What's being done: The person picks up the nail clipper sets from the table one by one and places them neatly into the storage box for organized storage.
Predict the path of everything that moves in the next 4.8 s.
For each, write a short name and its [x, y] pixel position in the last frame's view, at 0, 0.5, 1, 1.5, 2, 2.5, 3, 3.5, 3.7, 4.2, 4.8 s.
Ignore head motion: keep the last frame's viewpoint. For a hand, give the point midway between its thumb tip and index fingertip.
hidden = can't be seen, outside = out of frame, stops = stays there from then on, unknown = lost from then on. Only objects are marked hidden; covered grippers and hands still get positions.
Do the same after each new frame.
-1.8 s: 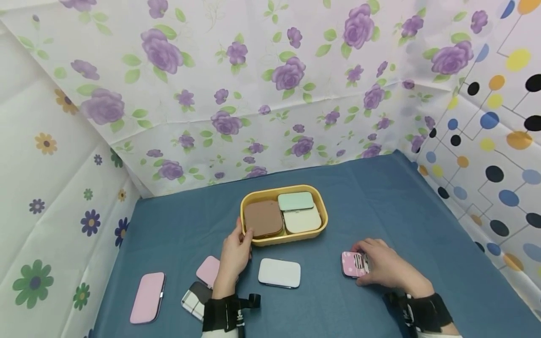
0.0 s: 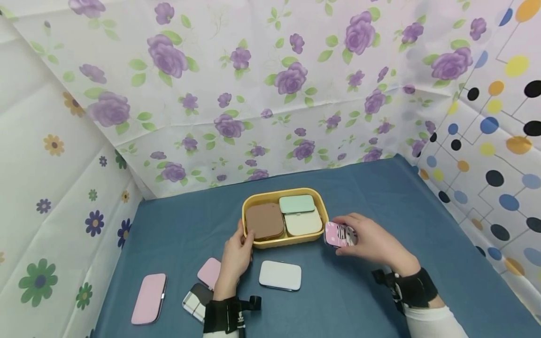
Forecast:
pink cartoon-print nail clipper case: [343, 236] [328, 224] [316, 220] [308, 218] [303, 220] stops
right hand: [329, 236] [314, 225] [304, 220] [296, 218] [291, 219] [291, 221] [293, 222] [294, 222] [295, 223] [310, 207] [320, 223]

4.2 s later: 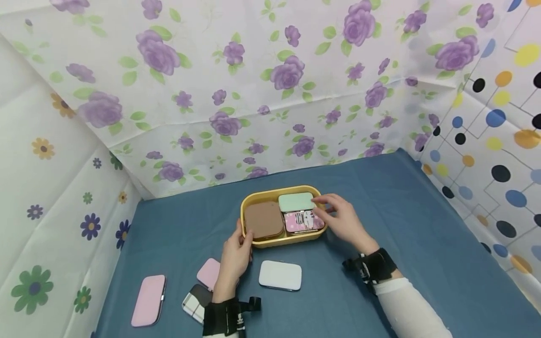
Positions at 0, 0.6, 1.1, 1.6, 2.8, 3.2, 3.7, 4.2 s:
left hand: [244, 222] [243, 222] [243, 221] [265, 227] [283, 276] [286, 276] stops
right hand: [309, 206] [320, 221] stops

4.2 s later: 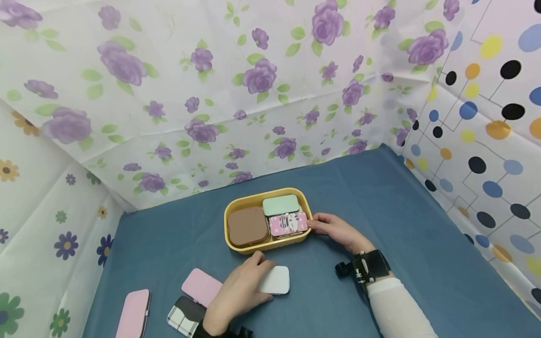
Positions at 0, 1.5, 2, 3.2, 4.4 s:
white nail clipper case: [270, 280] [266, 226] [270, 209] [283, 201] [283, 200]
left hand: [273, 279] [269, 225] [270, 209] [281, 200] [280, 197]

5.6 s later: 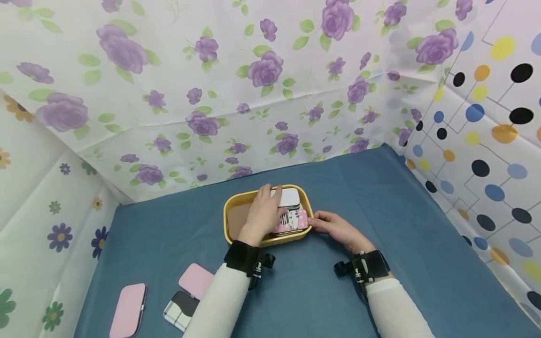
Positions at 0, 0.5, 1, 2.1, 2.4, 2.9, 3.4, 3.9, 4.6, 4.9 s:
left hand: [281, 196] [280, 196] [264, 200] [179, 246] [160, 260] [134, 283] [133, 296] [134, 303] stops

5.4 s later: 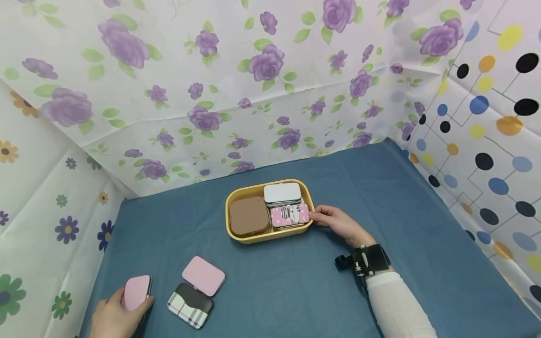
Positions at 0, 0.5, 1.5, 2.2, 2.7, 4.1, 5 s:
plain pink nail clipper case: [134, 299] [133, 296] [157, 273] [184, 259] [208, 246] [274, 216] [290, 213]
left hand: [139, 292] [138, 288] [160, 263] [186, 250] [210, 239] [274, 214] [290, 213]

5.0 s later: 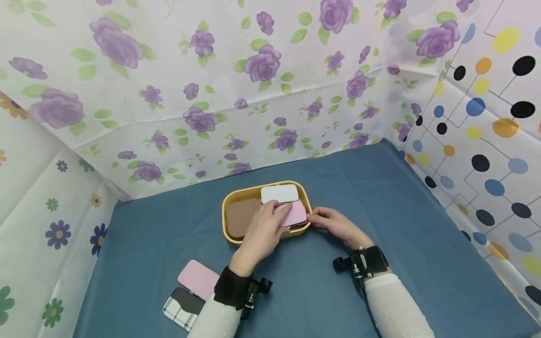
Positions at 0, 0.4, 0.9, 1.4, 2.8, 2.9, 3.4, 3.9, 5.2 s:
left hand: [288, 215] [287, 213] [288, 214] [289, 214] [288, 214] [287, 214] [288, 215] [284, 213] [217, 224]

